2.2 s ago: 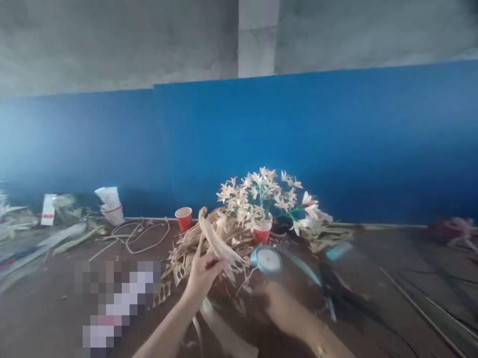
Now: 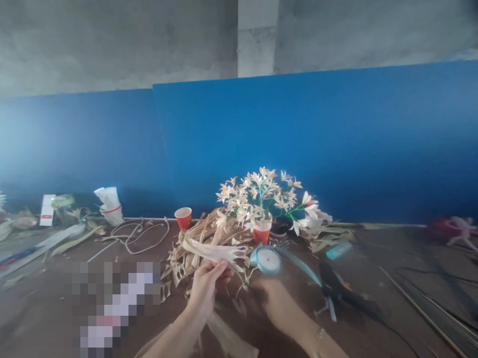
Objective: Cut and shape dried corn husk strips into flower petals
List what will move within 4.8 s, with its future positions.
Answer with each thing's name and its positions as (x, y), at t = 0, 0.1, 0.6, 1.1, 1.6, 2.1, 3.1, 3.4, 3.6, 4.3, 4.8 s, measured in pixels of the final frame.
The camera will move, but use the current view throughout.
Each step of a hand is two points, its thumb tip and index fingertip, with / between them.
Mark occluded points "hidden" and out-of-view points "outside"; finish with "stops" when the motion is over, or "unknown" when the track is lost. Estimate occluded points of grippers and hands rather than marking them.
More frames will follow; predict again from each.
long dried corn husk: (212, 251) (212, 251) (212, 250) (209, 241) (217, 243) (220, 245) (221, 246) (212, 247) (218, 253) (218, 257) (201, 248)
dark metal scissors: (247, 282) (248, 283) (247, 280) (254, 282) (250, 290) (250, 290) (250, 289) (255, 277) (259, 274) (261, 270) (266, 271)
left hand: (228, 260)/(225, 267) (228, 261)/(225, 267) (228, 260)/(224, 267) (220, 254)/(218, 255) (227, 260)/(225, 262) (230, 264)/(228, 265) (228, 262)/(226, 266) (228, 261)/(226, 257) (234, 268)/(234, 263) (239, 271)/(237, 268) (223, 258)/(221, 259)
right hand: (257, 300)/(248, 307) (254, 298)/(248, 305) (256, 299)/(249, 305) (258, 305)/(259, 308) (258, 312)/(258, 314) (256, 314)/(257, 317) (258, 316)/(257, 321) (250, 287)/(252, 287) (249, 276)/(251, 277) (252, 273)/(254, 276) (257, 275)/(258, 274)

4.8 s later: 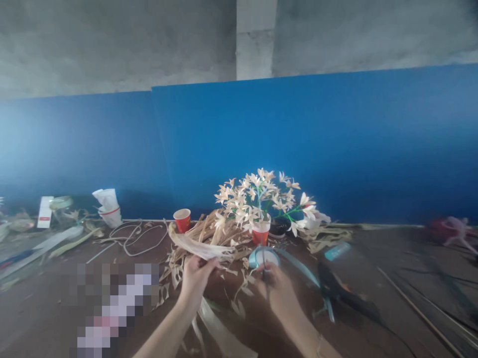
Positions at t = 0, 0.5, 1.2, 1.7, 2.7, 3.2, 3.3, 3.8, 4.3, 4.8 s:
dark metal scissors: (265, 272) (260, 276) (249, 283) (244, 289) (243, 285) (242, 285) (242, 285) (243, 288) (260, 276) (252, 280)
small corn husk petal: hidden hidden (233, 267) (235, 270) (233, 268) (232, 269) (232, 269) (232, 271) (236, 285) hidden
left hand: (222, 259)/(220, 261) (220, 263)/(221, 251) (235, 269)/(232, 276) (238, 272)/(232, 279) (236, 271)/(231, 277) (235, 272)/(229, 278) (235, 271)/(229, 278) (236, 273)/(229, 278) (236, 284)/(239, 282) (234, 292)/(244, 287)
right hand: (256, 277)/(257, 276) (256, 285)/(251, 279) (244, 287)/(244, 288) (234, 304)/(232, 297) (234, 303)/(239, 304) (236, 303)/(242, 306) (237, 304)/(241, 306) (240, 298)/(243, 307) (257, 286)/(256, 290) (257, 294)/(247, 281)

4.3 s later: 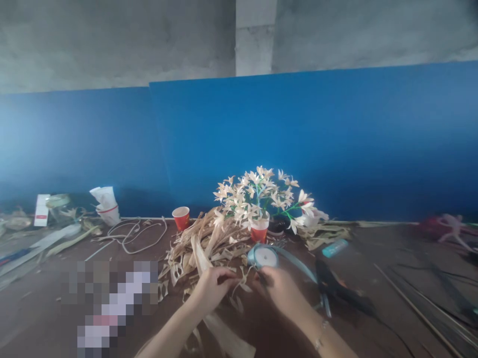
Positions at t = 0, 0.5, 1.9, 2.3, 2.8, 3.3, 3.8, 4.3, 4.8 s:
dark metal scissors: (258, 272) (251, 277) (256, 272) (257, 271) (253, 270) (244, 283) stops
small corn husk petal: hidden (237, 273) (241, 279) (241, 278) (236, 270) (229, 263) stops
left hand: (234, 280)/(237, 279) (233, 289)/(243, 283) (243, 278)/(238, 285) (243, 282)/(239, 286) (240, 273)/(234, 279) (232, 264)/(227, 272) stops
right hand: (255, 282)/(254, 286) (255, 290)/(246, 278) (245, 280)/(246, 273) (247, 278)/(248, 274) (246, 280)/(242, 279) (234, 300)/(233, 296) (235, 298)/(232, 297) (235, 295)/(236, 298) (235, 300)/(236, 302)

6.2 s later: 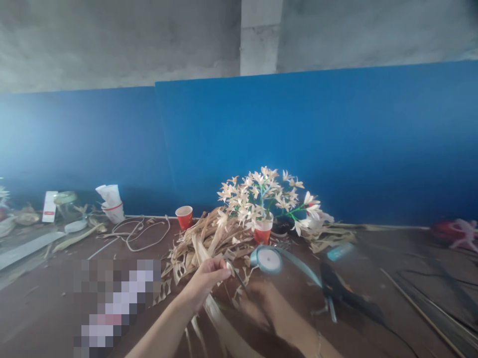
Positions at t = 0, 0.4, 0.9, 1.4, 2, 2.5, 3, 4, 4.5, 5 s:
long dried corn husk: (201, 251) (201, 251) (201, 251) (201, 251) (205, 258) (198, 246) (191, 254) (206, 267) (208, 266) (218, 278)
dark metal scissors: (243, 285) (242, 287) (246, 292) (266, 281) (264, 276) (260, 272) (248, 284) (242, 271) (242, 270) (253, 269)
left hand: (232, 273)/(226, 276) (231, 276)/(226, 278) (229, 277)/(225, 279) (230, 286)/(237, 282) (199, 251)/(200, 244) (200, 251)/(198, 255) (210, 249)/(210, 252) (227, 263)/(222, 266) (230, 263)/(226, 265) (235, 281)/(235, 283)
right hand: (239, 304)/(240, 309) (239, 306)/(239, 311) (246, 305)/(248, 315) (258, 281)/(259, 288) (256, 281)/(257, 285) (255, 284)/(252, 285) (244, 300)/(242, 301) (235, 288)/(233, 292) (235, 287)/(236, 292) unknown

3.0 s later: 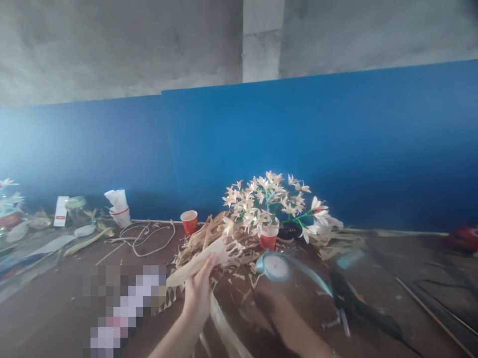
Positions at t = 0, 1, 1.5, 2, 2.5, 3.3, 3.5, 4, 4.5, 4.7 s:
long dried corn husk: (198, 264) (213, 276) (215, 276) (225, 291) (240, 277) (214, 266) stops
dark metal scissors: (255, 292) (248, 278) (248, 278) (260, 277) (272, 276) (250, 299) (250, 299) (246, 294) stops
left hand: (215, 256)/(215, 258) (233, 270)/(228, 273) (235, 270)/(231, 272) (241, 289)/(242, 291) (231, 273)/(248, 276) (226, 260)/(226, 262) stops
right hand: (251, 310)/(249, 311) (241, 297)/(239, 301) (241, 295)/(243, 301) unknown

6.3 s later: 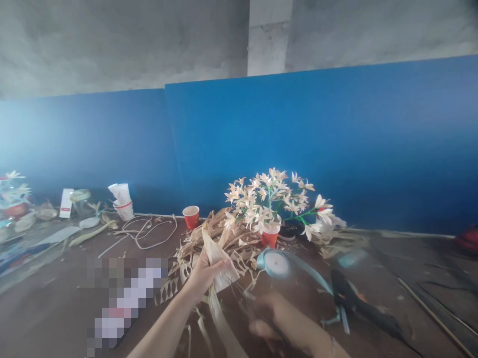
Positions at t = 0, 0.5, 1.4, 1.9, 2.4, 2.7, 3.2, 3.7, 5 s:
dark metal scissors: (247, 298) (245, 303) (247, 299) (246, 296) (243, 295) (243, 296) (245, 295) (250, 294) (266, 281)
right hand: (249, 331)/(254, 329) (249, 330)/(256, 333) (248, 323)/(252, 329) (243, 323)/(247, 323) (239, 321)/(242, 314) (236, 320)/(240, 318) (243, 322)/(245, 318) (253, 320)/(254, 322) (252, 299)/(253, 288)

